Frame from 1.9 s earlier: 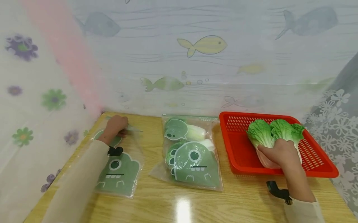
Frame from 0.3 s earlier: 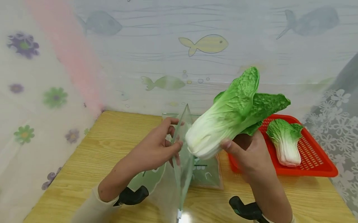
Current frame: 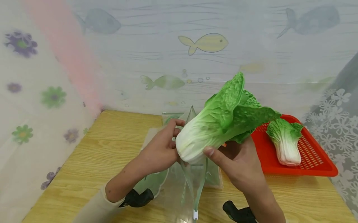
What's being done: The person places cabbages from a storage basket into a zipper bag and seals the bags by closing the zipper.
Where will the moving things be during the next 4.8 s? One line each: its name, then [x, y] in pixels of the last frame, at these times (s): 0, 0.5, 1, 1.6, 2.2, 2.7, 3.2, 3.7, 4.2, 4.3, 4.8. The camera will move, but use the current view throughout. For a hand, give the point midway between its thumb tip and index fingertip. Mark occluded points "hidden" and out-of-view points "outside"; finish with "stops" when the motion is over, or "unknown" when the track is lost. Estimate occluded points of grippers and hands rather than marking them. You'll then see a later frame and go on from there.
clear zipper bag with green monster print: [171, 177] [160, 170] [161, 155] [156, 146] [159, 152] [153, 155] [153, 149] [159, 153] [166, 156] [167, 156] [160, 153]
green and white napa cabbage: [219, 123] [202, 127] [200, 129] [193, 131] [195, 131] [175, 141] [180, 150] [178, 144] [188, 149] [188, 149] [185, 147]
left hand: [185, 136] [177, 125] [170, 120] [166, 115] [151, 108] [161, 117] [172, 123] [172, 125] [187, 138] [188, 136] [180, 125]
right hand: [208, 131] [201, 131] [199, 133] [189, 134] [187, 141] [181, 144] [184, 143] [184, 139] [196, 145] [196, 146] [187, 146]

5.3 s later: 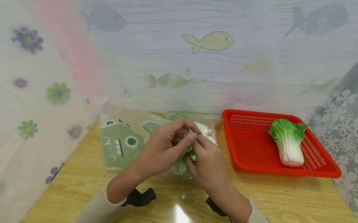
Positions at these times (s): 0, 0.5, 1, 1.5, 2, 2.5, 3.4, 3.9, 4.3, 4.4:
clear zipper bag with green monster print: [144, 141] [157, 133] [150, 145] [142, 141] [142, 140] [144, 139] [148, 147] [148, 151] [152, 154] [152, 152]
green and white napa cabbage: [185, 156] [182, 150] [178, 143] [166, 140] [164, 138] [165, 139] [170, 145] [172, 148] stops
green and white napa cabbage: [289, 142] [289, 142] [289, 142] [287, 140] [289, 141] [292, 134] [227, 121] [209, 132] [201, 130] [201, 130]
left hand: [195, 135] [202, 146] [170, 112] [162, 108] [159, 105] [160, 105] [164, 107] [165, 106] [172, 112] [172, 114]
right hand: [186, 146] [189, 147] [202, 132] [277, 128] [292, 142] [300, 143] [220, 137] [201, 144] [197, 146] [197, 146]

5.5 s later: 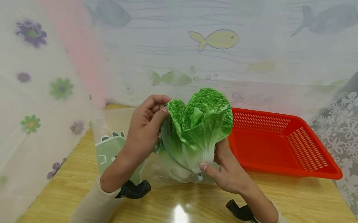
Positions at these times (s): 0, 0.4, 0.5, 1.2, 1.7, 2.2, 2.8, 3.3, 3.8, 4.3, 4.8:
clear zipper bag with green monster print: [147, 152] [151, 139] [153, 139] [148, 148] [149, 140] [157, 133] [147, 138] [155, 142] [162, 155] [163, 161] [166, 165]
green and white napa cabbage: [171, 155] [170, 155] [169, 155] [167, 156] hidden hidden hidden hidden [171, 157] [164, 159] [163, 165]
green and white napa cabbage: [199, 131] [195, 133] [196, 131] [197, 128] [188, 130] [185, 126] [188, 121] [188, 122] [190, 125] [188, 136] [193, 149]
left hand: [168, 105] [173, 109] [174, 111] [165, 102] [163, 102] [161, 108] [164, 104] [167, 108] [165, 106] [179, 113] [184, 119]
right hand: [203, 144] [195, 146] [196, 144] [191, 152] [186, 154] [191, 146] [192, 143] [194, 145] [199, 149] [202, 160] [192, 152]

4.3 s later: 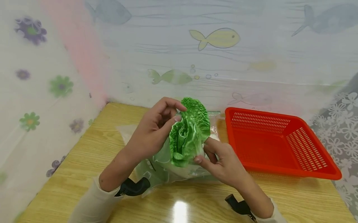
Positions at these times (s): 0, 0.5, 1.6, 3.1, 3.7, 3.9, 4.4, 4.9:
clear zipper bag with green monster print: [162, 160] [165, 164] [161, 146] [162, 143] [162, 140] [162, 143] [161, 137] [163, 140]
green and white napa cabbage: [163, 158] [163, 164] [152, 141] [151, 135] [154, 133] [149, 133] [154, 130] [154, 133]
green and white napa cabbage: [188, 135] [192, 148] [190, 160] [184, 152] [183, 152] [181, 148] hidden hidden
left hand: [180, 112] [184, 118] [204, 137] [196, 130] [201, 134] [194, 126] [202, 138] [202, 138]
right hand: [201, 159] [191, 151] [189, 151] [190, 145] [188, 141] [183, 140] [187, 146] [183, 146]

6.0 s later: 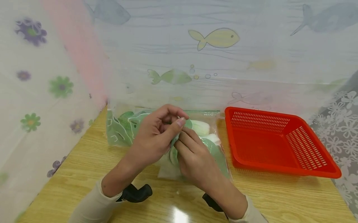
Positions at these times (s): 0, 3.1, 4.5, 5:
clear zipper bag with green monster print: [145, 133] [171, 144] [165, 148] [168, 137]
green and white napa cabbage: [134, 129] [174, 158] [168, 162] [165, 149]
left hand: [180, 117] [129, 96] unknown
right hand: [172, 143] [226, 117] [214, 124] [219, 122]

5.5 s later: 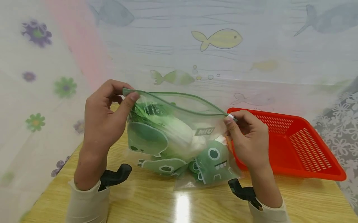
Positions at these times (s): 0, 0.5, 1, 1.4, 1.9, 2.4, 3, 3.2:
clear zipper bag with green monster print: [171, 136] [181, 140] [189, 166] [189, 170] [199, 164] [199, 157] [204, 154] [206, 152]
green and white napa cabbage: [171, 152] [189, 157] [209, 183] [208, 183] [214, 178] [214, 172] [222, 168] [223, 166]
green and white napa cabbage: [165, 124] [172, 132] [182, 164] [184, 168] [188, 158] [188, 148] [198, 142] [200, 139]
left hand: [133, 95] [127, 95] [204, 132] [218, 141] [196, 132] [158, 119] [146, 110] [158, 109]
right hand: [223, 120] [236, 122] [224, 136] [220, 140] [250, 132] [266, 124] [277, 118] [278, 117]

